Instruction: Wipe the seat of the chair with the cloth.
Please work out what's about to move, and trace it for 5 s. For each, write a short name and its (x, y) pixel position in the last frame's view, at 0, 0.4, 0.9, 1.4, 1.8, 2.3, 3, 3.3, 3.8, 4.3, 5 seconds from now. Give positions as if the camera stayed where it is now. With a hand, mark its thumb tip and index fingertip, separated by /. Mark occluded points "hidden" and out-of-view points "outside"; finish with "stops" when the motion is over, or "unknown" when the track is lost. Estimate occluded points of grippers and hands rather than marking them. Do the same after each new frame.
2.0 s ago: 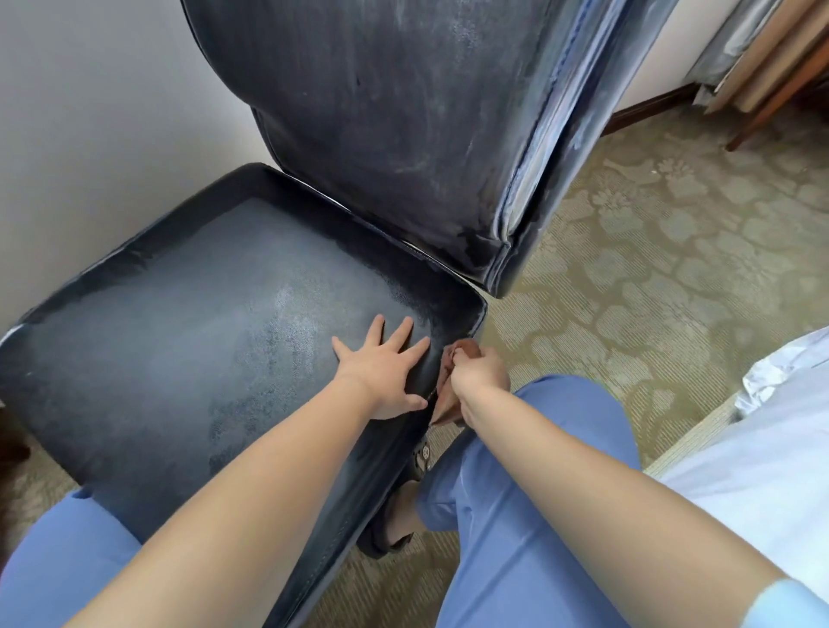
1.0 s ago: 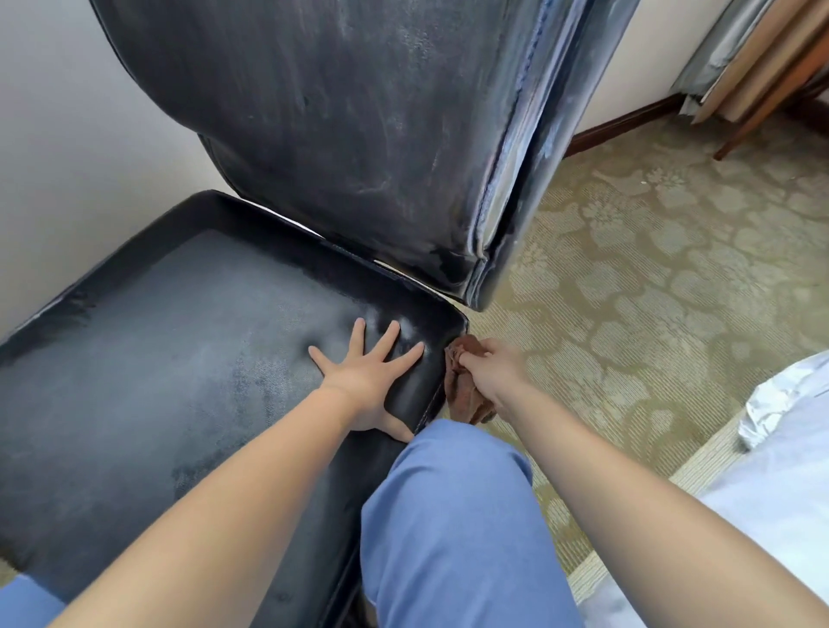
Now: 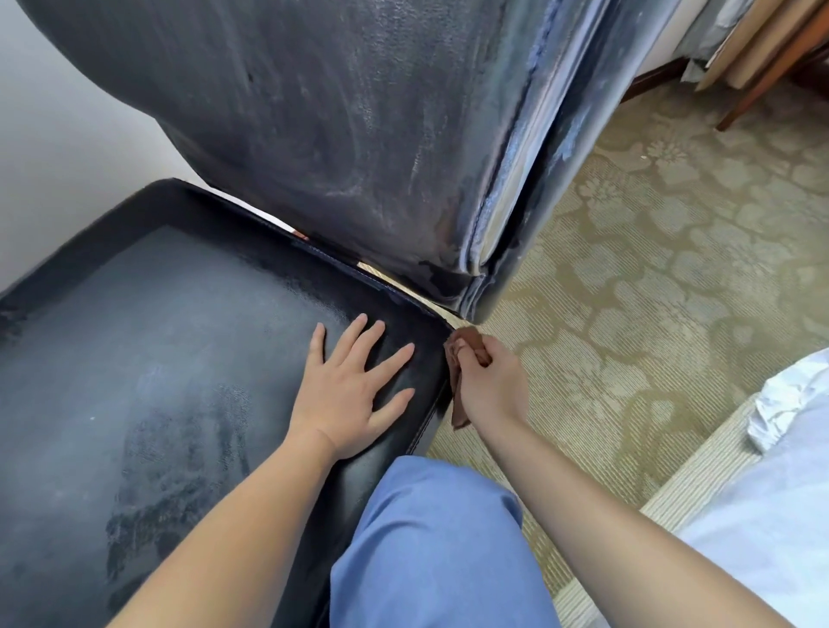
brown cloth: (462, 363) (460, 371) (459, 350) (480, 343) (460, 345) (465, 361) (453, 350) (417, 318) (417, 310) (409, 303) (417, 318)
left hand: (406, 385)/(405, 347) (403, 385)/(402, 346) (397, 381)/(399, 345) (395, 382)/(398, 345) (396, 382)/(398, 345) (396, 382)/(398, 344) (396, 381)/(395, 340) (390, 377)/(380, 335) (376, 369)/(359, 333) (373, 366)/(360, 332) (370, 363)/(361, 330)
right hand: (463, 336)/(454, 343) (472, 339)/(460, 356) (433, 335)/(451, 346) (471, 326)/(487, 320) (448, 345)/(456, 319) (455, 344)/(455, 341) (444, 342)/(454, 331) (411, 311)/(417, 303) (416, 305)/(427, 302) (406, 295)/(418, 297) (410, 316)/(426, 307)

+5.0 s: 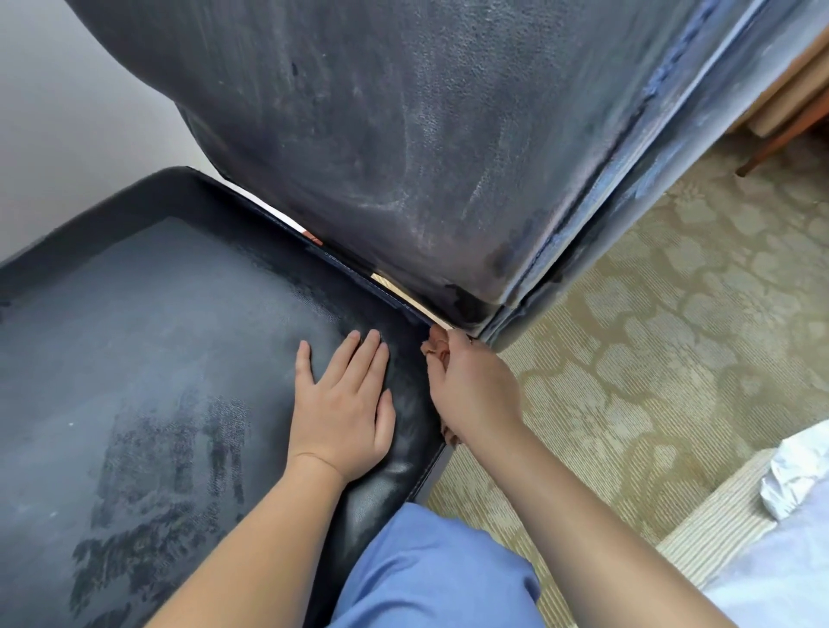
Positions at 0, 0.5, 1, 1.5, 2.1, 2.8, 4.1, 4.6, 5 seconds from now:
brown cloth: (437, 346) (437, 339) (422, 330) (412, 326) (416, 324) (390, 306) (353, 282) (349, 284) (328, 263)
left hand: (382, 390)/(374, 351) (382, 391)/(374, 352) (364, 388)/(372, 350) (357, 373)/(353, 332) (353, 371)/(343, 328) (343, 359)/(327, 319) (327, 349)/(325, 317) (316, 338)/(319, 316) (296, 325)/(289, 295)
right hand: (430, 343)/(446, 334) (439, 332)/(453, 332) (421, 322)/(440, 321) (416, 323)/(434, 318) (414, 322)/(435, 316) (390, 305)/(409, 299) (352, 279)/(367, 275) (347, 283)/(362, 275) (332, 260)/(345, 260)

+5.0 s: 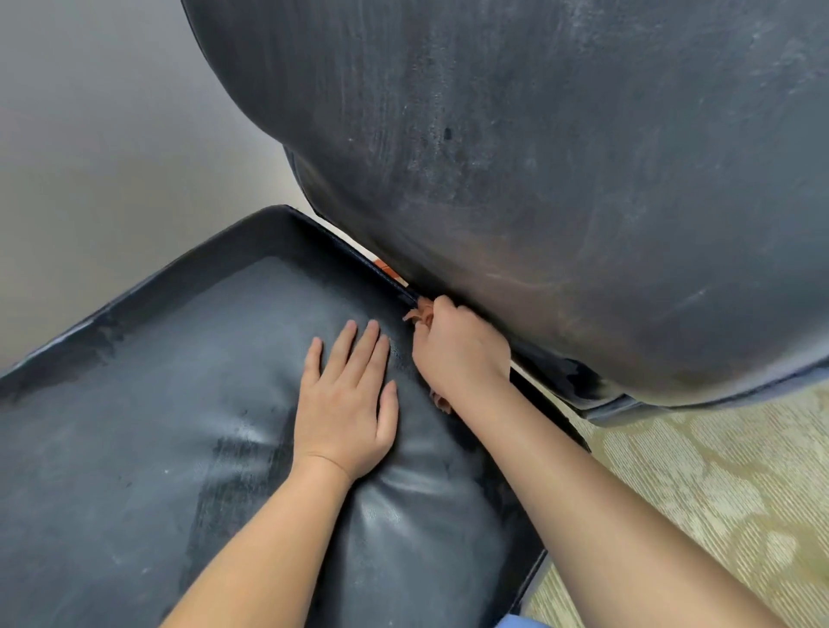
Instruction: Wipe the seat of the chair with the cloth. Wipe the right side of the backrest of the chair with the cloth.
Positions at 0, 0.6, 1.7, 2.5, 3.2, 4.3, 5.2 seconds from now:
brown cloth: (422, 313) (399, 292) (453, 330) (562, 466) (661, 613) hidden hidden
left hand: (386, 381)/(378, 343) (384, 377)/(379, 340) (388, 382)/(388, 348) (452, 427)/(440, 372) (505, 518)/(515, 449) unknown
right hand: (428, 312)/(439, 311) (403, 290)/(411, 289) (450, 326)/(460, 332) (575, 434)/(572, 433) (654, 532)/(642, 542) unknown

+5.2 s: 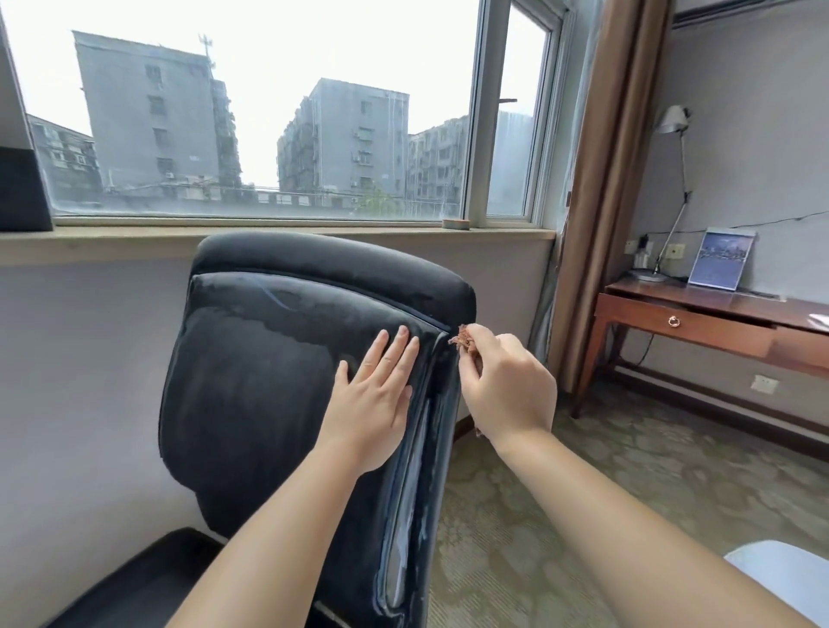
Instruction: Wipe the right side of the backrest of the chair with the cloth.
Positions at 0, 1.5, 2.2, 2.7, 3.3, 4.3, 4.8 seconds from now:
brown cloth: (465, 343) (434, 364) (431, 365) (422, 393) (416, 425) (413, 410) (406, 443)
left hand: (410, 380)/(413, 333) (402, 407)/(398, 353) (408, 423)/(394, 359) (375, 489)/(390, 365) (377, 491)/(388, 368) (375, 499)/(385, 375) (377, 508)/(383, 380)
right hand: (465, 352)/(468, 331) (447, 385)/(445, 365) (449, 372)/(443, 358) (437, 404)/(433, 391) (433, 432)/(427, 412) (428, 418)/(423, 402) (417, 448)/(414, 426)

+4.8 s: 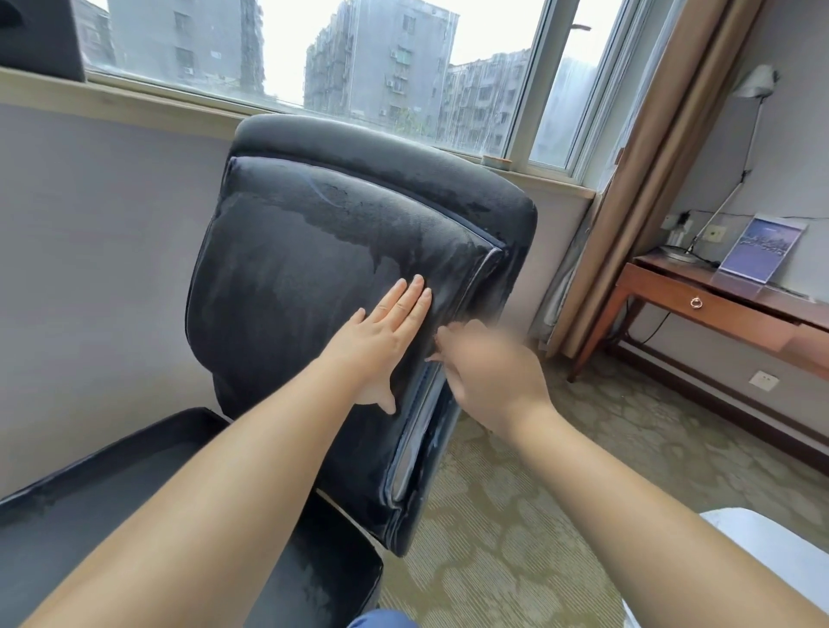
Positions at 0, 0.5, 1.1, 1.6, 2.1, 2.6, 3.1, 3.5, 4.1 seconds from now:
brown cloth: (438, 351) (426, 379) (438, 365) (425, 395) (416, 410) (461, 330) (461, 343) (474, 331) (465, 339)
left hand: (399, 407)/(425, 285) (397, 411)/(424, 288) (395, 413)/(421, 290) (396, 413)/(421, 294) (393, 416)/(420, 294) (394, 414)/(422, 295) (415, 422)/(422, 297) (428, 405)/(420, 297) (426, 405)/(420, 298)
right hand: (448, 357)/(447, 336) (441, 390)/(434, 363) (439, 377)/(436, 362) (426, 406)/(422, 385) (421, 421)/(414, 405) (466, 338)/(474, 323) (464, 353)/(469, 334) (475, 347)/(489, 318) (473, 348)/(477, 325)

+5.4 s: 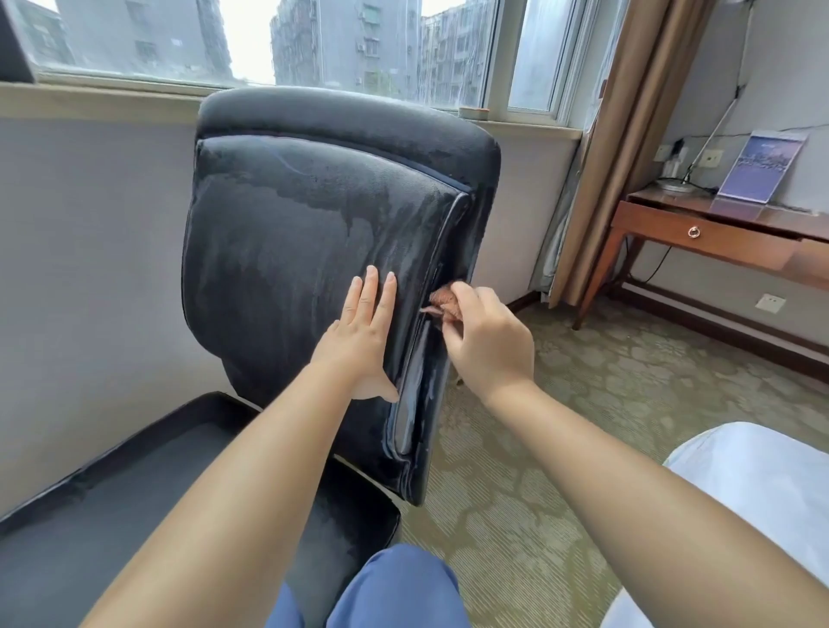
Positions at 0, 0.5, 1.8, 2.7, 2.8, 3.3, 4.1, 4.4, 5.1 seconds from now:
brown cloth: (442, 304) (431, 358) (421, 342) (406, 403) (409, 379) (384, 414) (402, 349) (395, 410) (411, 410)
left hand: (398, 394)/(387, 269) (376, 386)/(387, 272) (356, 384)/(378, 305) (343, 385)/(382, 305) (342, 386)/(383, 305) (337, 388)/(380, 305) (342, 391)/(380, 308) (335, 390)/(380, 307) (367, 396)/(382, 310)
right hand: (448, 325)/(455, 293) (434, 379)/(434, 355) (425, 359)/(427, 337) (408, 401)/(403, 380) (411, 382)/(408, 356) (394, 432)/(383, 419) (408, 351)/(400, 336) (406, 431)/(392, 408) (417, 419)/(411, 402)

